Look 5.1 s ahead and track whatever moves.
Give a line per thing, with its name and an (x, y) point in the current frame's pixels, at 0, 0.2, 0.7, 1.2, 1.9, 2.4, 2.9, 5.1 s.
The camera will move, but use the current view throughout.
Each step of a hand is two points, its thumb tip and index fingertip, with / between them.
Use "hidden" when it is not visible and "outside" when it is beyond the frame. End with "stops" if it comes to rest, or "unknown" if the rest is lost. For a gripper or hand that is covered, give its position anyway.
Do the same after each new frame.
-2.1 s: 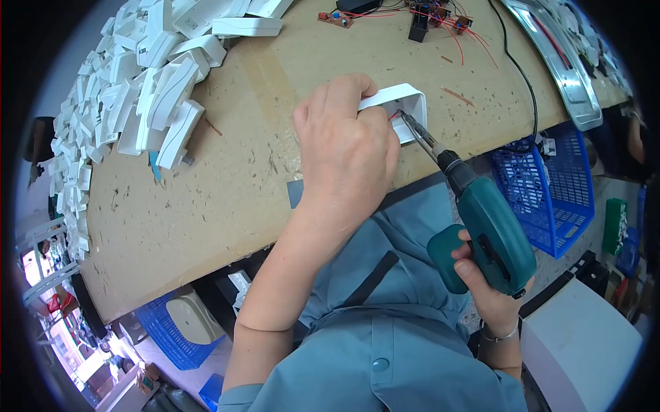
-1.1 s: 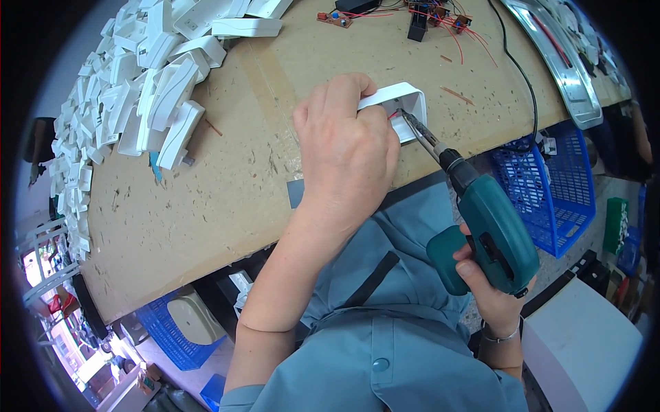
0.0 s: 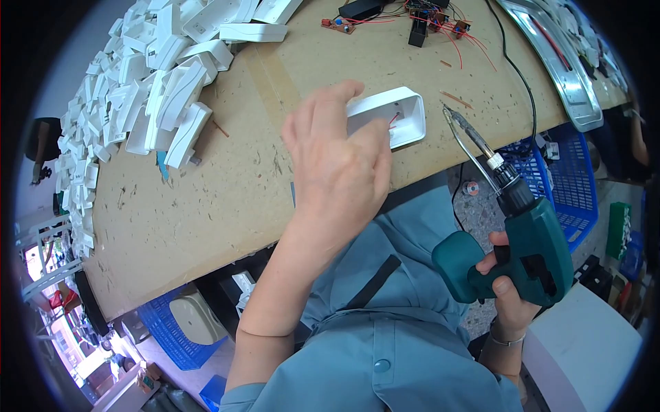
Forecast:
green soldering gun: (532, 242) (533, 241) (538, 243) (518, 245) (499, 235) (499, 225) stops
circuit board with black capacitor and red wires: (293, 193) (294, 193) (297, 193) (301, 192) (307, 190) (308, 190) hidden (309, 190)
left hand: (379, 140)/(379, 131) (372, 175)/(383, 155) (393, 154)/(392, 145) (385, 136)/(381, 128) (383, 120)/(381, 118) (382, 121)/(380, 123) unknown
right hand: (500, 279)/(519, 221) (502, 278)/(521, 219) (506, 281)/(525, 221) (486, 281)/(502, 229) (461, 269)/(478, 232) (464, 260)/(476, 220) (464, 256)/(480, 222) (466, 256)/(491, 213)

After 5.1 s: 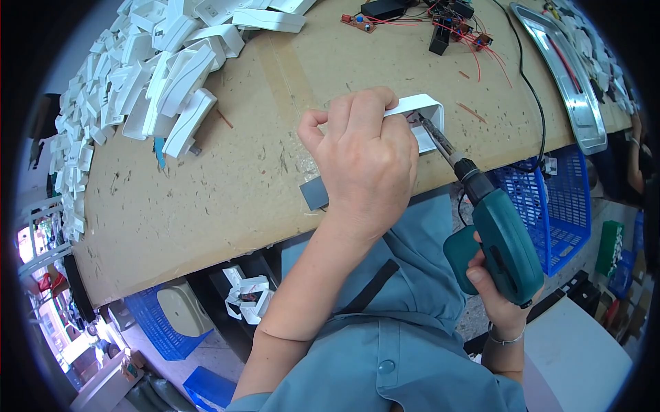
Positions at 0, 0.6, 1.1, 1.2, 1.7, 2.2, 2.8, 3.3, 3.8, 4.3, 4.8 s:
green soldering gun: (503, 239) (528, 256) (629, 264) (637, 263) (619, 265) (555, 218) (568, 203) (548, 186) (533, 143) (551, 191) (557, 207)
white plastic housing: (409, 119) (406, 119) (402, 128) (399, 127) (270, 157) (247, 304) hidden hidden hidden hidden hidden
circuit board with black capacitor and red wires: (313, 193) (313, 193) (304, 206) (302, 209) (293, 223) hidden hidden hidden hidden hidden hidden
white plastic housing: (187, 80) (187, 80) (187, 80) (187, 80) (187, 80) (187, 80) (187, 80) (257, 141) (278, 108) (257, 75) (406, 124)
white plastic housing: (190, 123) (190, 123) (190, 123) (190, 123) (190, 123) (190, 123) (190, 123) (231, 104) (293, 79) stops
left hand: (394, 126)/(397, 124) (392, 126)/(389, 133) (386, 141)/(372, 89) (391, 144)/(371, 95) (255, 169)/(249, 136) (250, 312)/(246, 305) (170, 169)/(163, 158) (262, 168)/(256, 161) (292, 130)/(267, 115) (260, 105)/(258, 73) (397, 153)/(415, 123)
right hand: (466, 269)/(494, 229) (484, 293)/(510, 237) (605, 294)/(616, 239) (624, 288)/(632, 232) (633, 273)/(638, 226) (555, 252)/(543, 202) (562, 241)/(544, 177) (550, 230)/(524, 167) (534, 213)/(512, 147) (547, 227)/(528, 166) (551, 244)/(536, 184)

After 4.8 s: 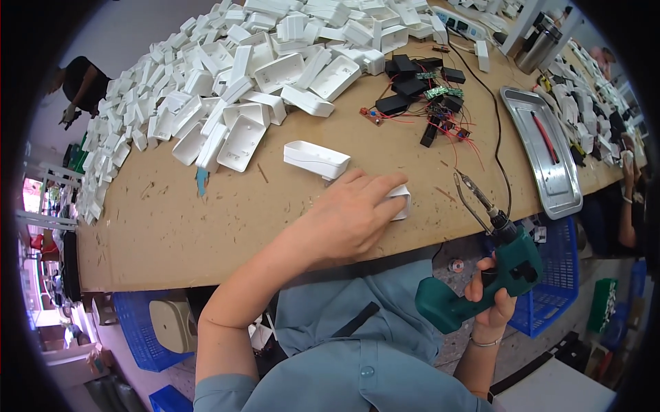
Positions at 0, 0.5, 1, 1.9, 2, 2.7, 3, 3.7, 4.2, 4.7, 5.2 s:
green soldering gun: (513, 265) (511, 261) (516, 259) (511, 248) (512, 248) (509, 245) (510, 244) (515, 247) stops
white plastic housing: (392, 202) (374, 200) stops
circuit board with black capacitor and red wires: (391, 105) (392, 104) (391, 101) (365, 115) (368, 115) (370, 114) (372, 106) (371, 112) stops
small black plastic box: hidden hidden (404, 89) (373, 136) (375, 136) (374, 135) (373, 133) (368, 133) (367, 135) (358, 138) (382, 69)
left hand: (383, 222)/(399, 201) (375, 124)/(378, 120) (377, 67)/(378, 69) (350, 90)/(347, 99) (352, 103)/(348, 112) (376, 91)/(372, 103) (354, 35)/(362, 47) (363, 58)/(370, 71) (381, 115)/(363, 116) (368, 129)/(361, 114) (368, 76)/(371, 72)
right hand: (505, 294)/(496, 248) (503, 292)/(494, 247) (509, 287)/(502, 246) (507, 282)/(490, 235) (508, 281)/(492, 235) (508, 275)/(490, 232) (509, 274)/(492, 231) (511, 278)/(496, 234) stops

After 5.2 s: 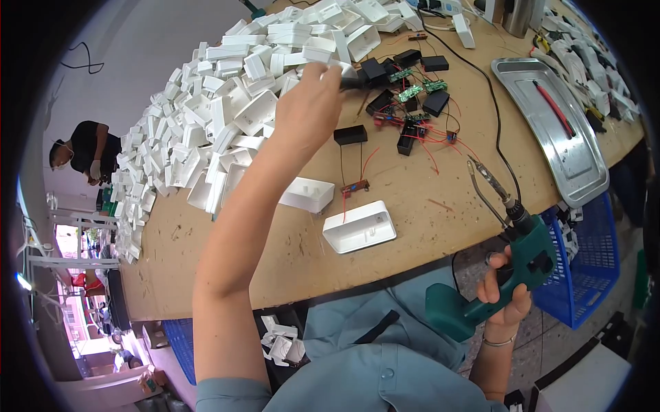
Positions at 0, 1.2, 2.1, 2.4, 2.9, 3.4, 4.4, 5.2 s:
green soldering gun: (527, 254) (525, 247) (446, 236) (433, 232) (486, 257) (473, 333) (449, 306) (449, 302)
white plastic housing: (359, 228) (359, 228) (359, 228) (354, 224) (357, 224) (359, 223) (376, 215) (374, 215)
circuit board with black capacitor and red wires: (350, 135) (354, 132) (246, 258) (280, 270) (285, 269) (283, 269) (289, 266) (288, 267)
left hand: (333, 96)/(336, 91) (387, 182)/(386, 167) (303, 249)/(306, 240) (352, 259)/(354, 251) (362, 261)/(359, 254) (357, 250)/(354, 245) (364, 226)/(359, 222) (366, 226)/(360, 223)
right hand: (524, 289)/(507, 240) (523, 282)/(505, 235) (448, 261)/(424, 217) (432, 252)/(411, 212) (474, 293)/(466, 234) (439, 363)/(467, 312) (415, 334)/(432, 303) (415, 332)/(435, 304)

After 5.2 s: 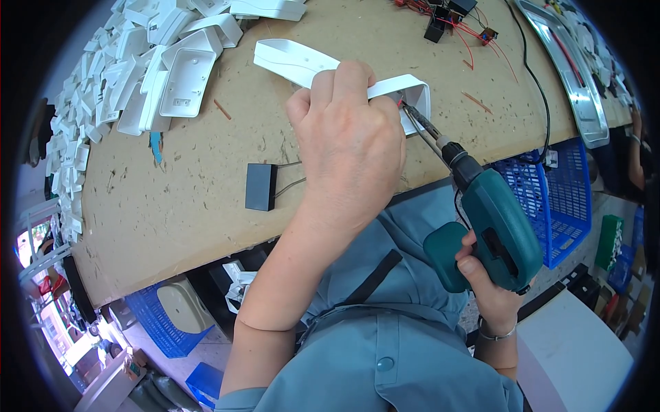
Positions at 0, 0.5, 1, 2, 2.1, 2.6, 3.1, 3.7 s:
green soldering gun: (498, 222) (493, 223) (499, 226) (525, 240) (540, 238) (499, 157) (494, 148) (570, 203)
white plastic housing: (398, 103) (397, 102) (398, 101) (395, 103) (395, 104) (393, 107) (380, 111) (388, 107)
left hand: (386, 117)/(377, 112) (386, 117)/(376, 113) (387, 115)/(377, 114) (383, 118)/(378, 117) (383, 123)/(378, 121) (401, 153)/(406, 129) (393, 175)/(402, 159) (384, 127)/(385, 115)
right hand: (456, 264)/(479, 226) (456, 260)/(480, 223) (459, 265)/(484, 224) (485, 280)/(505, 220) (507, 281)/(515, 214) (524, 203)/(455, 133) (513, 185)/(453, 132) (568, 264)/(535, 175)

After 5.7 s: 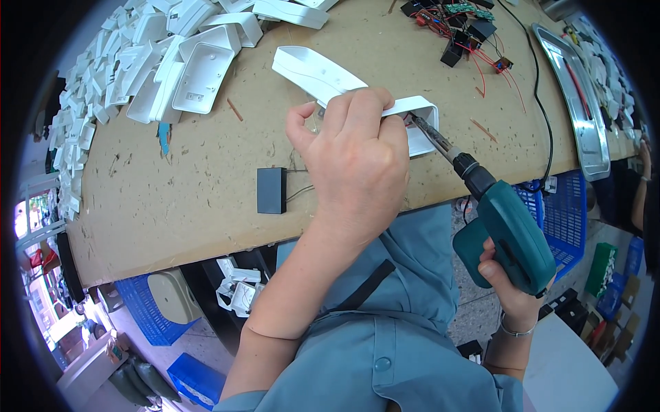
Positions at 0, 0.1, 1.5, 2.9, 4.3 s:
green soldering gun: (511, 231) (509, 234) (509, 234) (560, 252) (542, 246)
white plastic housing: (405, 124) (406, 124) (408, 126) (366, 174) hidden
left hand: (387, 126)/(389, 125) (388, 128)/(388, 129) (392, 128)/(391, 131) (348, 181)/(346, 168) (207, 56)/(206, 47)
right hand: (476, 266)/(499, 224) (475, 267)/(499, 224) (473, 269)/(499, 221) (538, 282)/(548, 221) (527, 290)/(526, 217)

